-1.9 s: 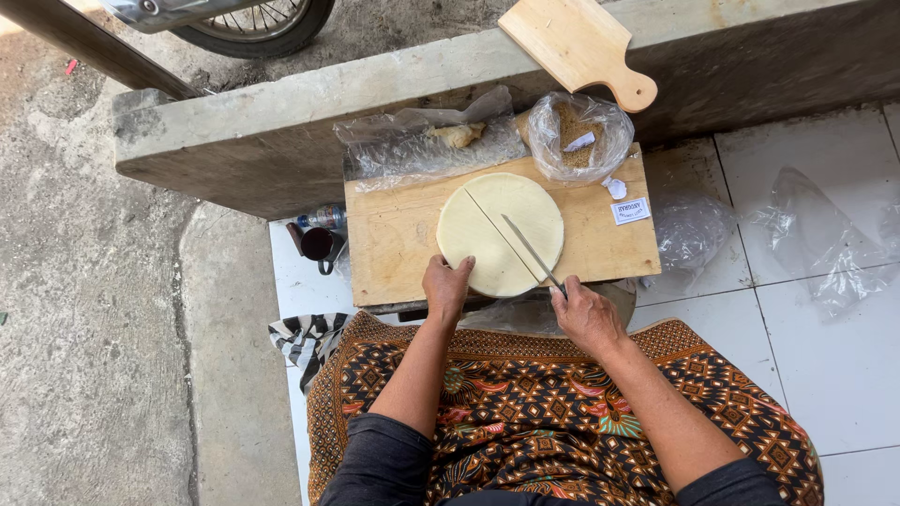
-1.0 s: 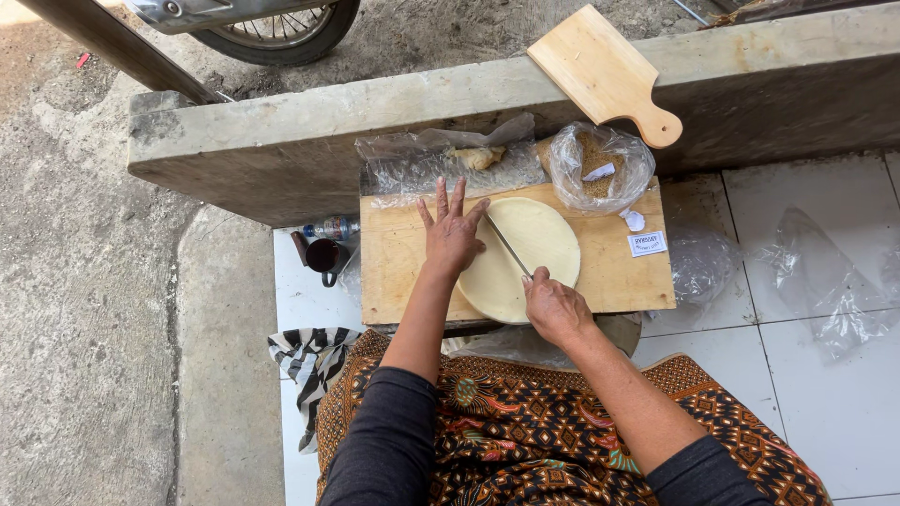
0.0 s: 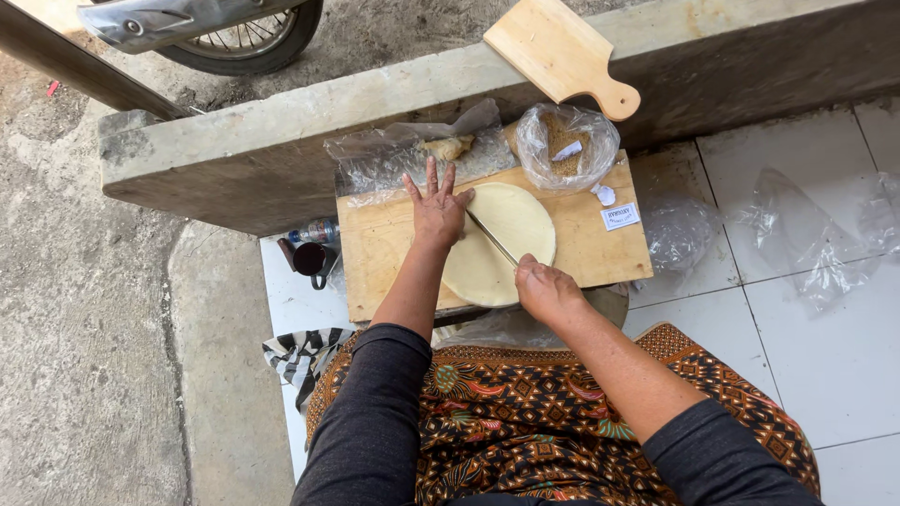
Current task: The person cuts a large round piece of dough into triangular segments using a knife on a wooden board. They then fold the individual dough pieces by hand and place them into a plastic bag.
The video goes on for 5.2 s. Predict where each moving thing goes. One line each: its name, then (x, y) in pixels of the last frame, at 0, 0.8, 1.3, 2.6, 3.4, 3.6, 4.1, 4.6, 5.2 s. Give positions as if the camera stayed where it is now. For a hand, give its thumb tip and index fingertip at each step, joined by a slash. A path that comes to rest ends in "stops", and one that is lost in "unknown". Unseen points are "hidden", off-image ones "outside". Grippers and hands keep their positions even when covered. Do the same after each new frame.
knife with dark handle: (499, 247) (532, 278) (564, 310) (613, 258) stops
left hand: (467, 199)/(472, 193) (469, 195)/(473, 191) (463, 200)/(474, 186) (467, 210)/(480, 189) (438, 234)/(434, 220) (436, 262)/(429, 252) (465, 268)/(433, 276) (473, 271)/(437, 267) (467, 268)/(447, 261)
right hand: (525, 274)/(532, 276) (561, 314)/(573, 322) (588, 344)/(604, 350) (528, 274)/(534, 249) (547, 243)/(557, 246) (553, 244)/(564, 247) (564, 247)/(571, 248) (571, 247)/(580, 241) (512, 275)/(518, 248)

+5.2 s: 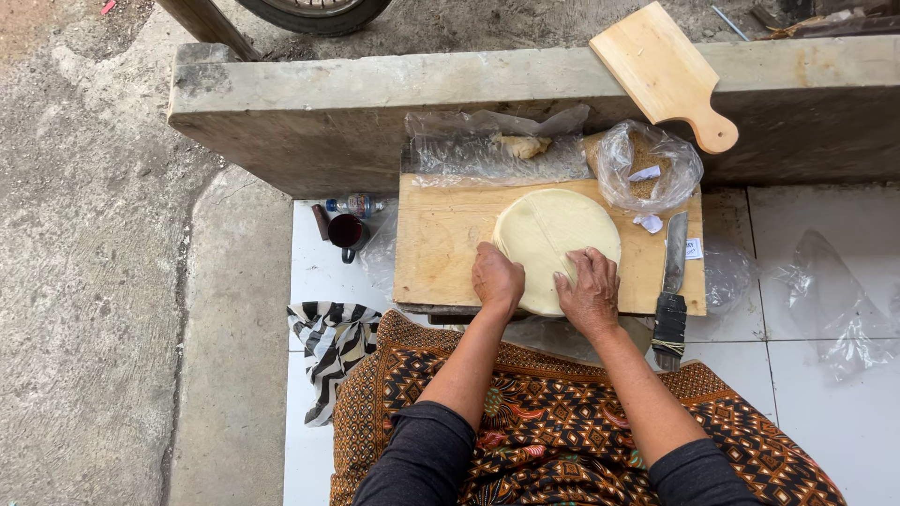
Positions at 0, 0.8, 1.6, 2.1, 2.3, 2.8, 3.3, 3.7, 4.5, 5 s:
stack of pale dough sheets: (554, 252) (555, 251) (561, 249) (552, 250) (533, 252) (500, 251) (490, 290) (481, 282) (494, 250) (494, 260)
left hand: (511, 265)/(492, 254) (511, 250)/(497, 244) (544, 247)/(523, 247) (530, 238)/(520, 239) (510, 238)/(504, 241) (496, 241)/(492, 231) (490, 281)/(498, 257) (475, 293)/(479, 262) (459, 263)/(452, 250) (449, 278)/(443, 257)
right hand: (557, 279)/(570, 254) (558, 279)/(570, 254) (583, 247)/(590, 227) (569, 234)/(571, 204) (570, 233)/(571, 204) (567, 237)/(572, 206) (515, 274)/(501, 225) (498, 283)/(500, 263) (524, 247)/(540, 240) (526, 256)/(540, 244)

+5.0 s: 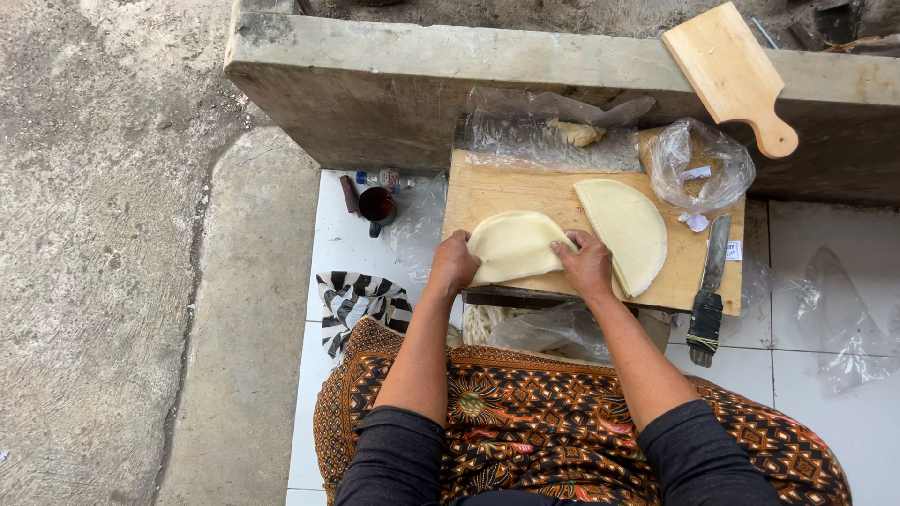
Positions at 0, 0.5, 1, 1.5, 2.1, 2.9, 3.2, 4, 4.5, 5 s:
knife with dark handle: (710, 288) (710, 288) (710, 288) (710, 288) (713, 279) (617, 243) (612, 242) (532, 267) (516, 260) (515, 254)
stack of pale dough sheets: (517, 246) (518, 240) (496, 243) (528, 242) stops
left hand: (475, 257)/(470, 237) (462, 251)/(463, 229) (459, 244)/(460, 238) (486, 288)/(474, 219) (462, 260)/(472, 219) (466, 251)/(462, 250) (459, 247)/(459, 246) (473, 250)/(461, 243) (472, 243)/(462, 235) (469, 239)/(461, 234)
right hand: (553, 244)/(567, 234) (557, 243)/(573, 234) (524, 221)/(503, 205) (615, 231)/(631, 203) (690, 311)/(726, 289) (599, 273)/(614, 266) (597, 272)/(610, 264) (523, 308)/(542, 283) (519, 310)/(534, 271) (519, 308)/(531, 269)

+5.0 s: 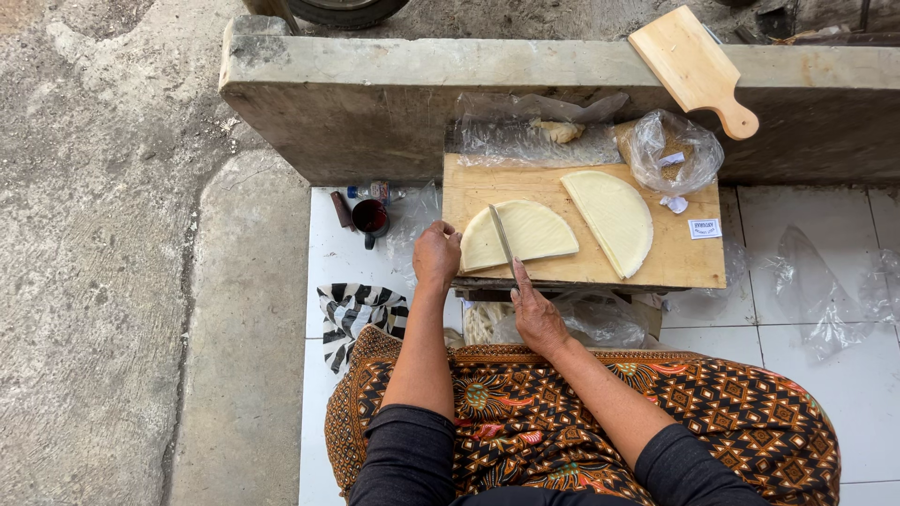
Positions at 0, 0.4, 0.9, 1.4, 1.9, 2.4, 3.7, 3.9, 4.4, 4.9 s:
knife with dark handle: (505, 245) (503, 243) (501, 240) (502, 241) (499, 238) (500, 242) (494, 260) (493, 252) (490, 261) (494, 267)
left hand: (459, 235)/(451, 232) (459, 235)/(451, 232) (459, 235)/(451, 232) (458, 234)/(450, 231) (470, 249)/(463, 217) (476, 258)/(486, 205) (484, 225)/(485, 220) (481, 226)/(485, 221) (478, 228)/(472, 232) (477, 227)/(474, 231)
right hand: (512, 297)/(520, 259) (511, 295)/(518, 258) (511, 294)/(517, 256) (510, 294)/(516, 257) (510, 296)/(513, 257) (506, 293)/(510, 255) (496, 291)/(505, 285) (497, 283)/(503, 278) (496, 288)/(503, 285) (502, 303)/(505, 301)

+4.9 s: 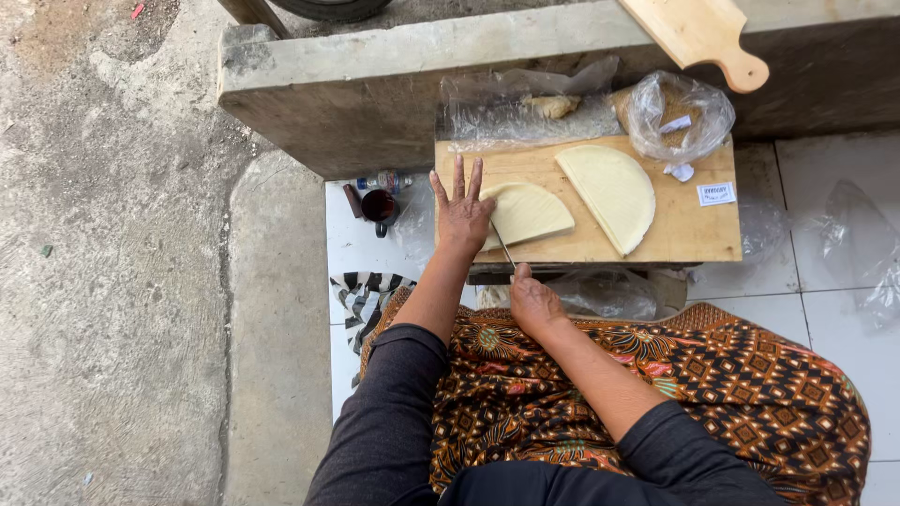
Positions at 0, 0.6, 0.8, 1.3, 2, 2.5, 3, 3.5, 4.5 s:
knife with dark handle: (506, 250) (528, 259) (515, 261) (512, 258) (555, 233) (602, 216) (578, 223) (570, 227) (560, 229)
left hand: (485, 211)/(485, 215) (468, 224)/(490, 200) (474, 242)/(489, 199) (468, 217)/(471, 196) (472, 187)/(461, 187) (517, 182)/(511, 178) (476, 198)/(476, 191) (483, 198)/(478, 177) (491, 207)/(485, 186)
right hand: (521, 286)/(526, 284) (551, 304)/(559, 304) (534, 294)/(542, 297) (533, 299)/(539, 302) (565, 273)/(570, 277) (597, 255)/(599, 252) (582, 261)/(588, 254) (577, 266)/(583, 257) (570, 267)/(576, 255)

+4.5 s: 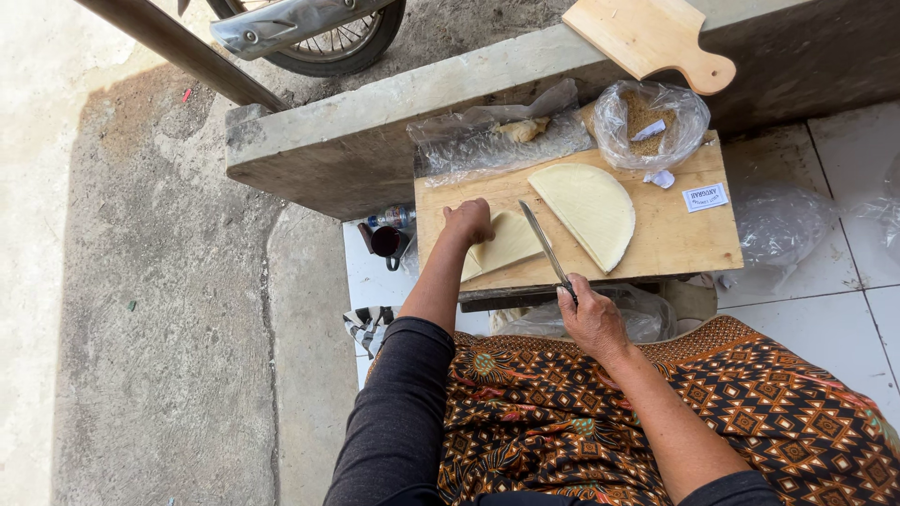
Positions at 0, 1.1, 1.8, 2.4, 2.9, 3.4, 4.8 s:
knife with dark handle: (548, 253) (567, 248) (576, 245) (518, 258) stops
small dough wedge: (468, 267) (468, 267) (468, 267) (468, 267) (409, 276) (424, 264) (434, 258)
left hand: (488, 233)/(481, 213) (486, 267)/(480, 256) (500, 263)/(494, 253) (488, 255)/(480, 233) (426, 252)/(421, 242) (451, 260)/(446, 251) (484, 268)/(478, 252)
right hand: (561, 292)/(570, 277) (575, 284)/(584, 270) (580, 282)/(586, 268) (546, 303)/(536, 269) stops

